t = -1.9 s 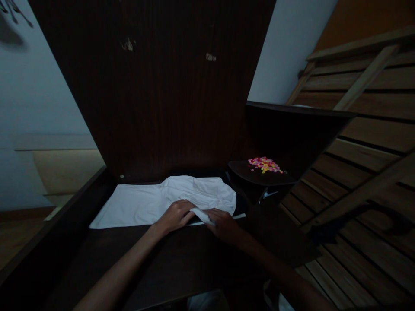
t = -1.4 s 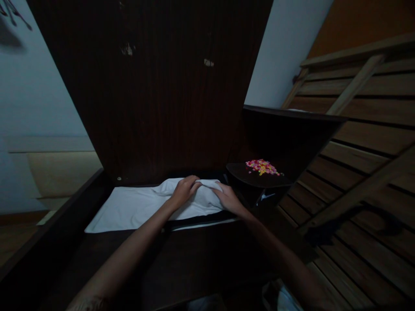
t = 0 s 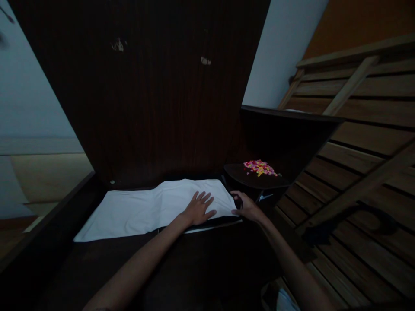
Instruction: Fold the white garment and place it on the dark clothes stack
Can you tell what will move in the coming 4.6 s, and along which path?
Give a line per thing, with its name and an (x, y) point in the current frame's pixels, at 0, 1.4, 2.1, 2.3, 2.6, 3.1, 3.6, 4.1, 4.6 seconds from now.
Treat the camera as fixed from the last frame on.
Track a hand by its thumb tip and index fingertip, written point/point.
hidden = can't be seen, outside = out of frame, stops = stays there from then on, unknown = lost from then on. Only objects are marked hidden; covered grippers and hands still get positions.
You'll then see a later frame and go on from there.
left hand: (215, 210)/(214, 199) (160, 187)/(162, 188) (158, 185)/(160, 185) (159, 187)/(162, 189) (159, 188)/(158, 188) (141, 200)/(144, 197) (139, 199)/(138, 192) (119, 202)/(108, 196) (123, 205)/(116, 205)
right hand: (232, 212)/(230, 193) (180, 183)/(177, 180) (180, 179)/(181, 180) (187, 178)/(188, 181) (195, 182)/(197, 183) (185, 187)/(184, 181) (183, 191)/(183, 182) stops

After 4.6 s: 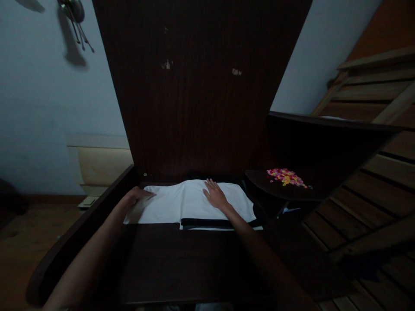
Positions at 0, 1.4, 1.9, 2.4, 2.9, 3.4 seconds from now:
white garment: (189, 202) (209, 198) (210, 197) (208, 193) (218, 198) (218, 199)
left hand: (152, 195)/(146, 194) (208, 221)/(207, 204) (207, 218)/(214, 207) (182, 214)/(189, 198) (186, 212)/(192, 199) (184, 216)/(197, 203)
right hand: (204, 190)/(204, 182) (218, 194)/(216, 190) (213, 192)/(213, 190) (213, 176)/(214, 176) (239, 186)/(237, 184) (241, 198)/(242, 182)

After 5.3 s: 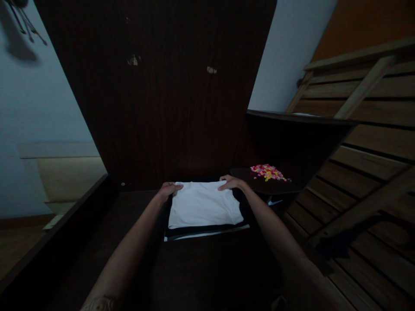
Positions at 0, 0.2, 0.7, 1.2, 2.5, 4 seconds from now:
white garment: (204, 205) (204, 205) (204, 203) (203, 205) (205, 195) (204, 201)
left hand: (185, 186)/(176, 188) (182, 186)/(177, 185) (181, 185)/(176, 183) (182, 186)/(177, 190) (180, 207)/(180, 185) (199, 200)/(195, 190)
right hand: (220, 191)/(220, 187) (221, 189)/(221, 183) (222, 192)/(218, 185) (219, 184)/(220, 182) (227, 189)/(221, 173) (211, 192)/(213, 183)

